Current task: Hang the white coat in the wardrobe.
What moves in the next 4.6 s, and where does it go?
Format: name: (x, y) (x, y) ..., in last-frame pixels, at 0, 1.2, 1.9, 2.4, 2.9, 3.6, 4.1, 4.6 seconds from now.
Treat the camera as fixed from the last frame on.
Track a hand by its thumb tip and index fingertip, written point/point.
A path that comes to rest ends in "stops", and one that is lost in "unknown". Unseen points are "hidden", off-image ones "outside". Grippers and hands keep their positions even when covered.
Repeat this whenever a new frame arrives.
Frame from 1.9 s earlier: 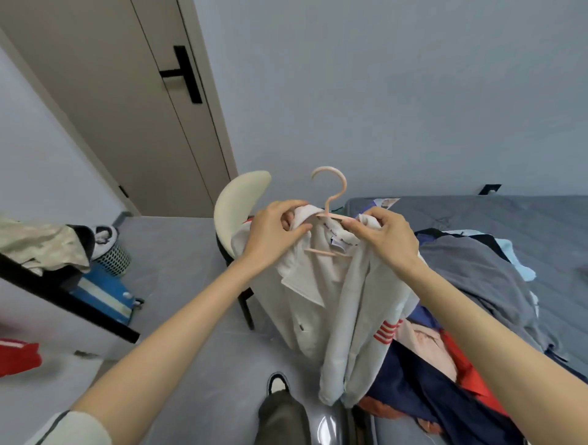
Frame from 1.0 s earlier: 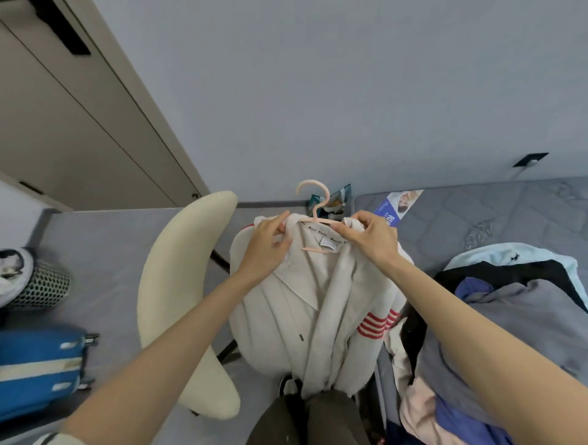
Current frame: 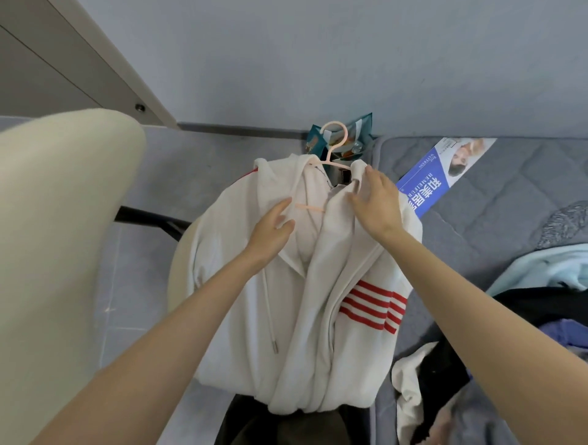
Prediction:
white hooded coat with red stripes: (299, 284) (305, 308) (293, 294) (298, 300) (295, 347) (295, 301) (287, 313) (286, 301)
left hand: (290, 219)/(289, 196) (263, 276)/(259, 293) (273, 342)/(260, 331) (276, 342)/(271, 341) (230, 269)/(231, 259) (281, 327)/(271, 296) (236, 360)/(250, 343) (242, 406)/(218, 408)
right hand: (351, 189)/(367, 168) (386, 332)/(381, 336) (310, 375)/(320, 346) (339, 379)/(338, 376) (424, 362)/(422, 341) (299, 363)/(303, 367) (316, 366)/(312, 355) (297, 401)/(298, 404)

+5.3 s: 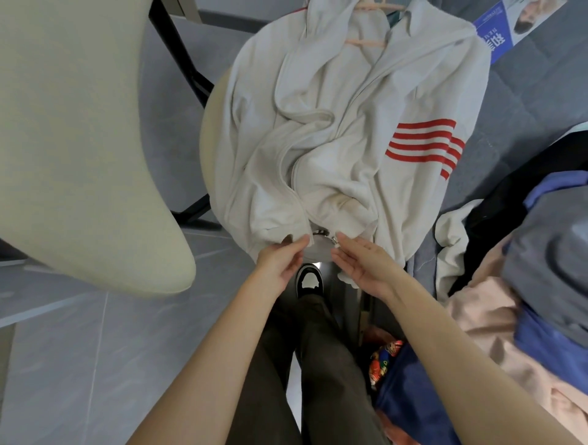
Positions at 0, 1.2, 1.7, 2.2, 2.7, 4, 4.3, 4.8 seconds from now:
white hooded coat with red stripes: (335, 133) (345, 137) (342, 140) (341, 140) (340, 142) (329, 140) (325, 133) (325, 124)
left hand: (311, 237)/(302, 237) (317, 238)/(314, 233) (317, 251)/(311, 247) (315, 255)/(308, 253) (312, 261)/(301, 262) (291, 270)/(286, 274) (301, 237)/(277, 239) (300, 207)/(295, 223)
right hand: (335, 234)/(338, 242) (332, 247)/(325, 242) (328, 249)/(324, 245) (325, 250)/(319, 259) (320, 271)/(315, 276) (303, 178)/(309, 191) (304, 188)/(310, 199) (315, 126)/(315, 134)

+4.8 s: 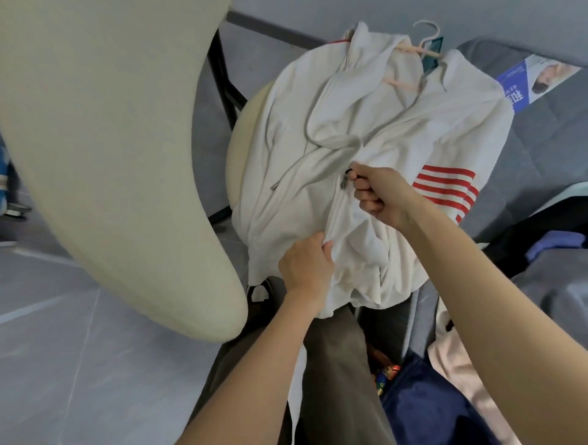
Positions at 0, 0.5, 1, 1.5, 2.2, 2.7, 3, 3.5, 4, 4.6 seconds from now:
white hooded coat with red stripes: (363, 165) (368, 151) (372, 143) (372, 151) (364, 160) (420, 147) (495, 291) hidden hidden hidden
pink plastic hanger: (421, 50) (421, 50) (421, 50) (421, 50) (406, 58) (446, 22) (502, 91) hidden hidden hidden
left hand: (327, 236)/(321, 251) (366, 148)/(343, 154) (358, 156)/(353, 157) (347, 183)/(342, 179) (343, 155)/(332, 155) (413, 8)/(392, 6) outside/(425, 72) unknown
right hand: (353, 165)/(355, 176) (376, 102)/(380, 112) (424, 19)/(428, 19) (454, 23)/(445, 30) (423, 72)/(421, 72) (485, 46)/(501, 45) outside unknown

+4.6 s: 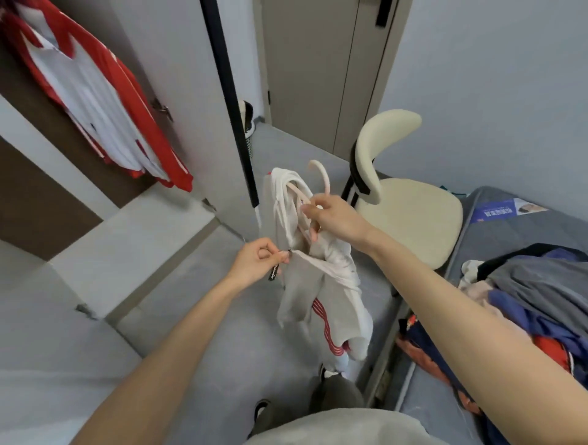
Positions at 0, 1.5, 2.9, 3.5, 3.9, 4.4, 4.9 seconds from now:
white hooded coat with red stripes: (317, 275) (212, 251) (185, 243) (202, 240) (188, 248) (175, 252) (171, 258)
pink plastic hanger: (308, 199) (191, 156) (151, 146) (181, 140) (164, 139) (154, 143) (139, 132)
left hand: (284, 255)/(277, 260) (105, 174)/(132, 201) (109, 172)/(124, 175) (150, 156)/(153, 163) (137, 155)/(139, 158) (126, 143)/(124, 158) (103, 127)/(104, 152)
right hand: (303, 205)/(309, 220) (177, 148)/(195, 176) (204, 140)/(218, 128) (223, 119)/(234, 123) (234, 122)/(240, 122) (232, 134)/(239, 134) (262, 151)/(267, 138)

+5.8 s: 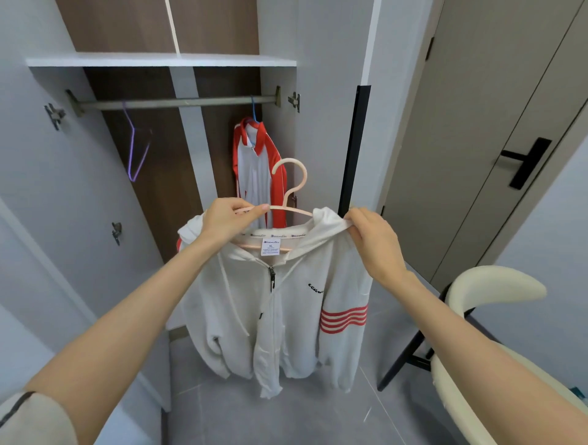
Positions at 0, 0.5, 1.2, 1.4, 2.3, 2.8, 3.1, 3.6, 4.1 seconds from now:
white hooded coat with red stripes: (276, 298) (275, 319) (244, 260) (244, 237) (246, 191) (247, 194) (244, 194) (234, 179) (234, 179)
pink plastic hanger: (285, 207) (287, 213) (228, 166) (223, 148) (231, 121) (230, 122) (226, 118) stops
left hand: (267, 204)/(259, 215) (271, 207)/(264, 213) (185, 160)/(186, 152) (176, 147)/(176, 134) (191, 122)/(183, 99) (190, 117)/(183, 96) (193, 116)/(187, 97) (226, 149)/(229, 137) (314, 213)/(322, 207)
right hand: (352, 224)/(351, 227) (318, 235)/(311, 231) (226, 168)/(223, 168) (220, 149)/(221, 152) (229, 124)/(224, 121) (228, 126)/(224, 124) (228, 120)/(229, 117) (258, 165)/(254, 161) (352, 246)/(349, 241)

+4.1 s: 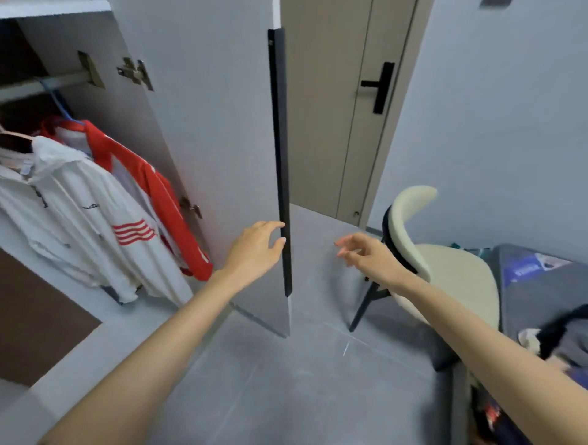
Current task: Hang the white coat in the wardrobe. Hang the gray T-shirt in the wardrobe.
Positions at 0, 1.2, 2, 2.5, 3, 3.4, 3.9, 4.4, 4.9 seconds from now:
gray T-shirt: hidden outside outside outside outside outside outside (564, 293) (435, 266)
left hand: (282, 235)/(282, 220) outside outside outside outside outside outside/(587, 257) (563, 282)/(561, 253) (439, 212)/(439, 213)
right hand: (347, 253)/(337, 247) outside outside outside outside outside outside (567, 218)/(547, 230) (479, 227)/(486, 228)

